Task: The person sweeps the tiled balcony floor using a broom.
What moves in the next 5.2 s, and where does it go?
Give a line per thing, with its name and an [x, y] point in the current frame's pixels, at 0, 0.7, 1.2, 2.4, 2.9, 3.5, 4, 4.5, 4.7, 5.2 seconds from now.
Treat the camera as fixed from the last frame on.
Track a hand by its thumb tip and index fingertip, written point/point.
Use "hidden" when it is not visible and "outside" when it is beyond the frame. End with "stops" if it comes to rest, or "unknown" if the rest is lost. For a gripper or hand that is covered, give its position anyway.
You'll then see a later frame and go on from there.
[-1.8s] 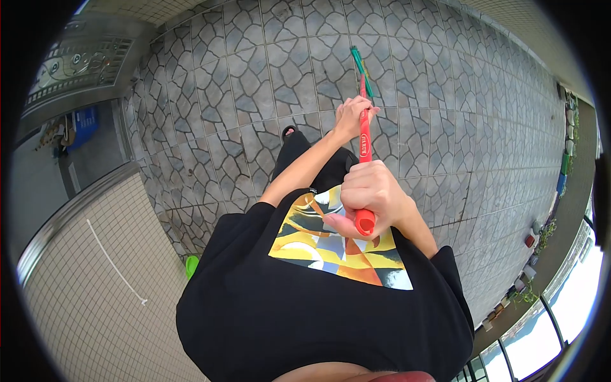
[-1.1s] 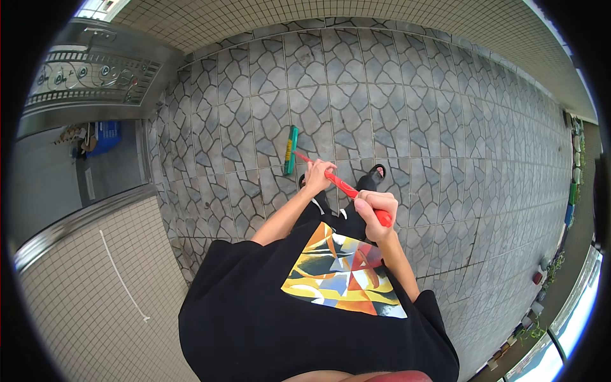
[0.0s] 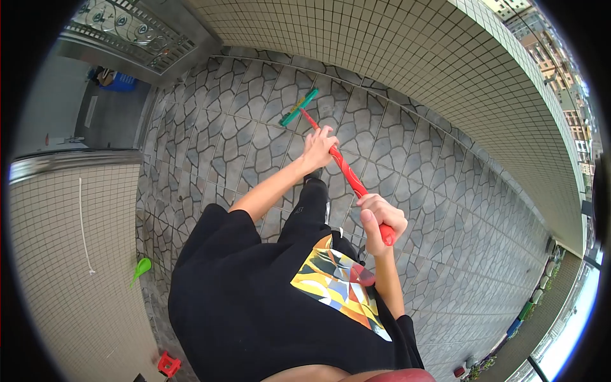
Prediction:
broom with red handle and green head: [334, 153] [301, 72] [421, 193] [303, 273] [329, 288] [419, 328] [385, 330] [426, 296] [468, 297] [499, 284]
left hand: [334, 150]/[335, 145] [324, 91]/[318, 86] [432, 215]/[427, 207] [304, 257]/[297, 256] [317, 263]/[313, 260] [415, 307]/[412, 303] [375, 302]/[370, 298] [411, 274]/[409, 272] [458, 278]/[456, 278] [486, 273]/[484, 271]
right hand: [363, 210]/[370, 226] [326, 89]/[332, 98] [458, 232]/[450, 244] [311, 316]/[327, 315] [348, 342]/[356, 342] [408, 376]/[414, 380] [400, 380]/[408, 380] [448, 335]/[452, 338] [484, 332]/[487, 335] [514, 319]/[516, 321]

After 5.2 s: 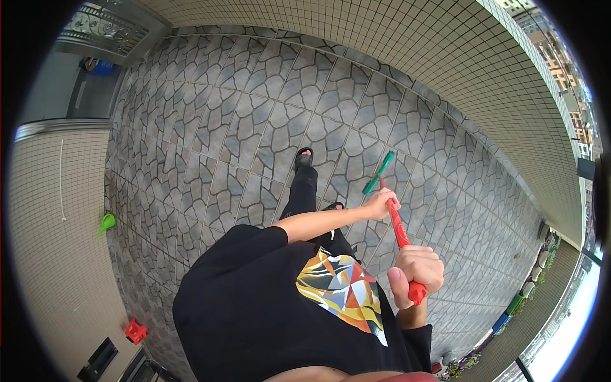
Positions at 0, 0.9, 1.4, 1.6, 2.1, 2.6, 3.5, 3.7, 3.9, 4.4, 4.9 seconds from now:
broom with red handle and green head: [391, 205] [296, 35] [414, 163] [460, 250] [437, 192] [390, 121] [402, 210] [349, 212] [268, 141] [253, 117] [341, 196]
left hand: [398, 206]/[394, 203] [267, 205]/[262, 209] [335, 195]/[333, 197] [443, 213]/[441, 232] [436, 221]/[440, 198] [329, 314]/[323, 314] [405, 170]/[425, 177] [360, 166]/[373, 160] [319, 227]/[315, 224] [297, 305]/[301, 306] [287, 224]/[282, 218]
right hand: [393, 265]/[407, 277] [318, 46]/[324, 56] [446, 188]/[441, 200] [482, 256]/[474, 269] [513, 206]/[495, 212] [406, 123]/[407, 135] [486, 237]/[470, 248] [456, 210]/[439, 221] [320, 109]/[323, 131] [269, 91]/[277, 99] [386, 205]/[387, 211]

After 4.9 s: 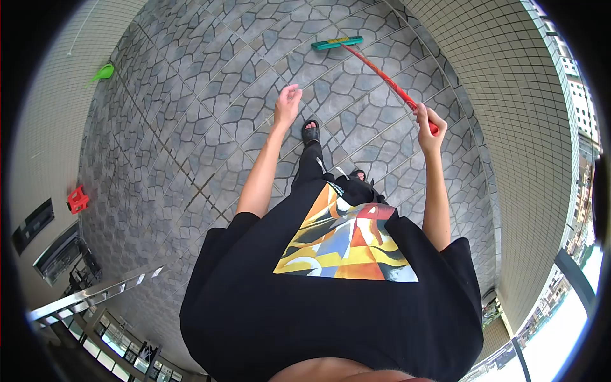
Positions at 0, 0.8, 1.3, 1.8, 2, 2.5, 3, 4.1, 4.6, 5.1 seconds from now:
broom with red handle and green head: [382, 75] [407, 220] [346, 171] [414, 245] [431, 272] [444, 282] [473, 144] [472, 140] [478, 263] [517, 211]
left hand: [300, 93]/[296, 89] [404, 197]/[401, 198] [341, 163]/[338, 164] [411, 234]/[405, 234] [426, 253]/[423, 255] [437, 263]/[433, 263] [460, 142]/[456, 141] [358, 175]/[353, 171] [391, 198]/[385, 192] [354, 184]/[349, 181]
right hand: [421, 105]/[416, 117] [422, 284]/[419, 287] [374, 250]/[367, 252] [418, 301]/[413, 305] [430, 313]/[429, 317] [440, 335]/[442, 336] [496, 222]/[497, 211] [477, 168]/[474, 169] [490, 276]/[480, 280] [546, 236]/[532, 233]

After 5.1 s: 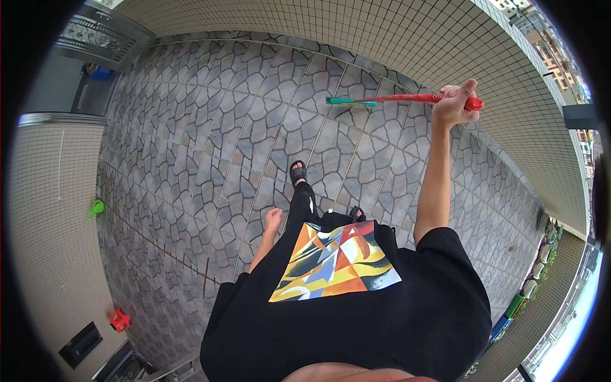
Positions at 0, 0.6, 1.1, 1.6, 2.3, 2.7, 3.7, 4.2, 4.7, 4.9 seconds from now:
broom with red handle and green head: [396, 97] [385, 106] [396, 226] [392, 273] [372, 266] [444, 281] [411, 293] [478, 273] [505, 271] [509, 258]
left hand: [281, 209]/[280, 209] [281, 202]/[280, 202] [379, 225]/[388, 201] [391, 259]/[391, 255] [366, 253]/[371, 248] [438, 264]/[442, 261] [400, 279]/[402, 274] [468, 262]/[472, 258] [492, 262]/[497, 260] [494, 248]/[498, 247]
right hand: [473, 79]/[454, 98] [402, 111]/[397, 127] [422, 265]/[422, 278] [420, 323]/[420, 325] [398, 302]/[399, 306] [455, 313]/[461, 317] [438, 315]/[436, 317] [500, 298]/[500, 301] [527, 287]/[524, 291] [531, 279]/[530, 282]

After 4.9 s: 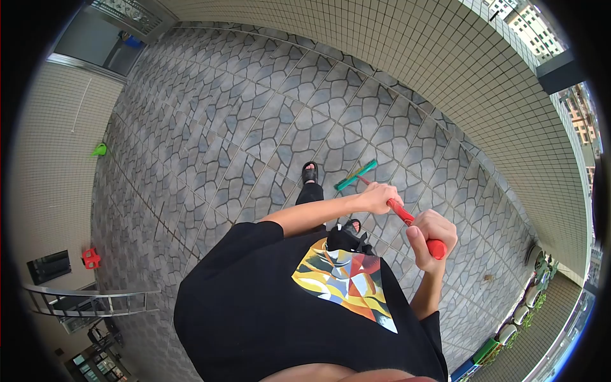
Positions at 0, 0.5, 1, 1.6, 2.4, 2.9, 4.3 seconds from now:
broom with red handle and green head: [391, 202] [351, 48] [352, 74] [394, 197] [284, 36] [302, 48] [322, 248]
left hand: [389, 205]/[400, 206] [340, 129]/[336, 120] [238, 201]/[238, 206] [399, 190]/[400, 203] [275, 121]/[279, 125] [257, 192]/[259, 196] [328, 233]/[324, 227]
right hand: [412, 223]/[419, 239] [364, 54]/[365, 66] [360, 87]/[362, 96] [430, 213]/[419, 226] [296, 37]/[302, 44] [321, 53]/[325, 60] [341, 307]/[354, 310]

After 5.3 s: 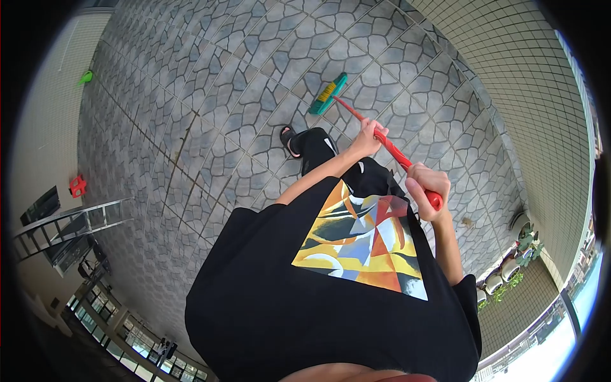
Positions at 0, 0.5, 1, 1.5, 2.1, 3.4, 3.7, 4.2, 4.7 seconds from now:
broom with red handle and green head: [375, 132] [436, 144] outside outside [423, 68] outside [338, 18] [425, 143] [315, 122]
left hand: [387, 133]/[381, 129] [437, 142]/[431, 136] [396, 14]/outside [245, 124]/[244, 128] [403, 78]/[420, 95] [309, 9]/[301, 8] [360, 43]/[348, 38] [441, 154]/[427, 139] [344, 96]/[356, 101]
right hand: [410, 181]/[418, 192] [452, 172]/[467, 190] outside/[428, 5] outside [479, 90]/[479, 115] outside/[310, 3] [366, 42]/[370, 55] [465, 182]/[461, 201] [380, 178]/[392, 180]

